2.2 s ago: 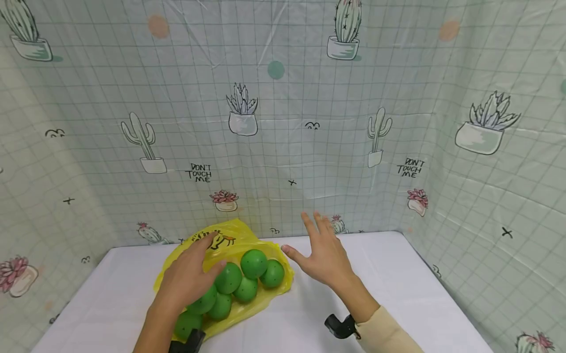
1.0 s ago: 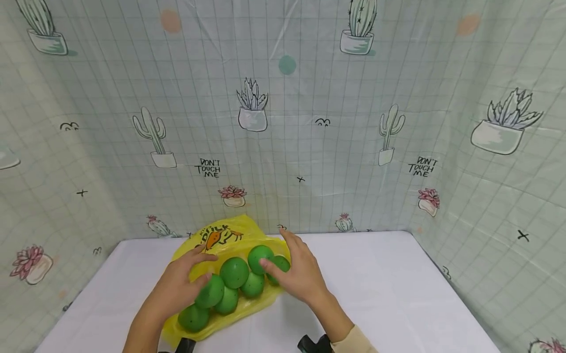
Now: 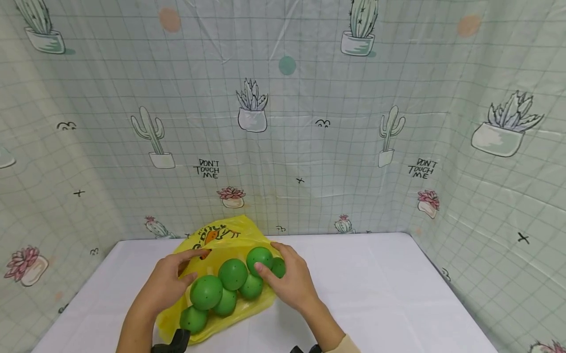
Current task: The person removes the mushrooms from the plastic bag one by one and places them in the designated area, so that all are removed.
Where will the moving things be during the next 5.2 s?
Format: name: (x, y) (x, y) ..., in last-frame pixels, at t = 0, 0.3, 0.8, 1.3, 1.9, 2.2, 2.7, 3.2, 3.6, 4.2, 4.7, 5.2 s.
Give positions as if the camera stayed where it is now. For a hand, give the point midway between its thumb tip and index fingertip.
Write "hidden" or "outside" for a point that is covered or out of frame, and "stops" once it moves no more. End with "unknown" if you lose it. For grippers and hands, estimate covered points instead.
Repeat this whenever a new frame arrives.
green toy mushroom with white stem: (259, 260) (259, 260) (259, 260) (259, 260) (259, 260) (259, 260) (259, 261) (259, 260) (259, 259) (259, 255) (259, 251) (263, 244)

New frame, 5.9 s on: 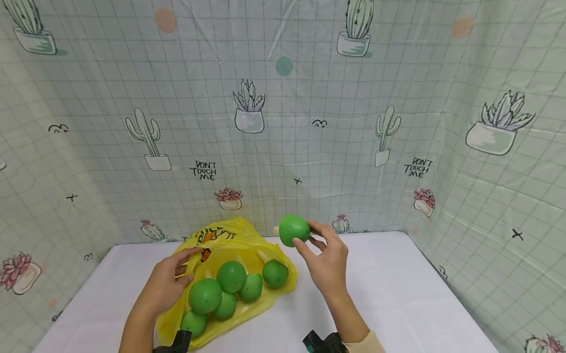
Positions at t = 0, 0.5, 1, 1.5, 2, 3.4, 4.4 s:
green toy mushroom with white stem: (294, 230) (306, 235) (308, 240) (308, 243) (310, 248) (312, 270) (311, 274)
right hand: (301, 231) (312, 235) (316, 239) (316, 243) (318, 246) (318, 270) (316, 265)

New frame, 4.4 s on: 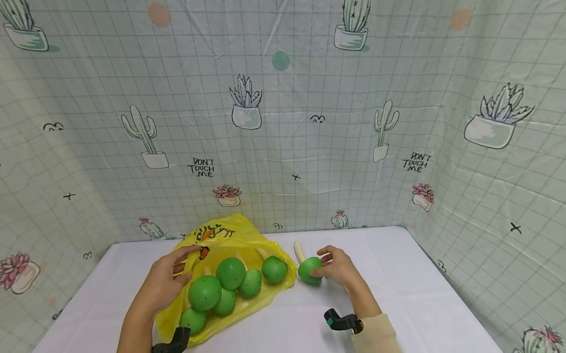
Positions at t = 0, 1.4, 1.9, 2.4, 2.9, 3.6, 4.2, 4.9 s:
right hand: (315, 261) (287, 246) (273, 250) (252, 257) (241, 261) stops

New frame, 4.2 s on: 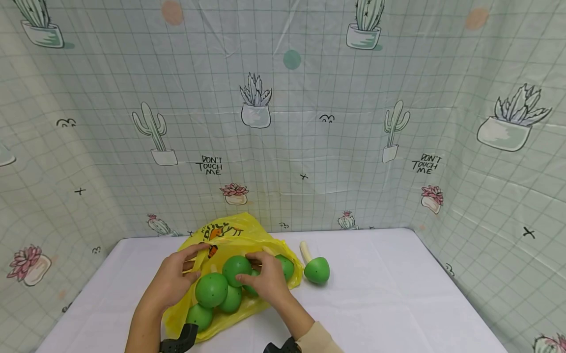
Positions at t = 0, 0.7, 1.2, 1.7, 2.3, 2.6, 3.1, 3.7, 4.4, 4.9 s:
green toy mushroom with white stem: (236, 271) (239, 269) (240, 265) (246, 260) (258, 251) (268, 244) (295, 231) (319, 228) (328, 237) (331, 242)
right hand: (244, 264) (246, 262) (249, 258) (255, 253) (268, 245) (279, 240) (305, 229) (328, 227) (336, 235) (338, 241)

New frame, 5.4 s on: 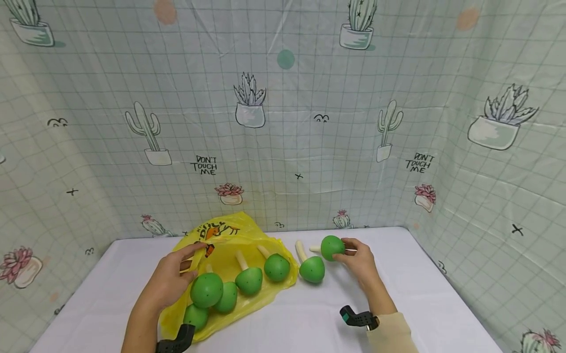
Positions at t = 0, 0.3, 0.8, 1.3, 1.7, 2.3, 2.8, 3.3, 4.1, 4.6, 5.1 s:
right hand: (338, 246) (337, 250) (335, 251) (338, 247) (339, 240) (320, 235) (299, 239) (269, 247) (223, 270) (216, 281) (215, 283)

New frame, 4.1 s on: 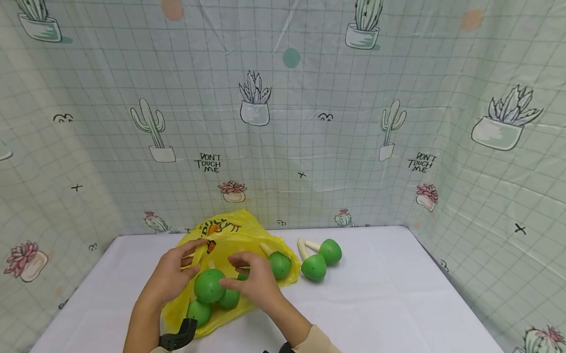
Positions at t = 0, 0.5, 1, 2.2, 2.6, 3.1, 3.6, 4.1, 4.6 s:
green toy mushroom with white stem: (210, 285) (210, 286) (210, 287) (213, 282) (218, 277) (226, 267) (233, 262) (243, 249) (273, 231)
right hand: (227, 267) (220, 278) (219, 280) (222, 274) (226, 268) (236, 260) (245, 256) (256, 245) (285, 231)

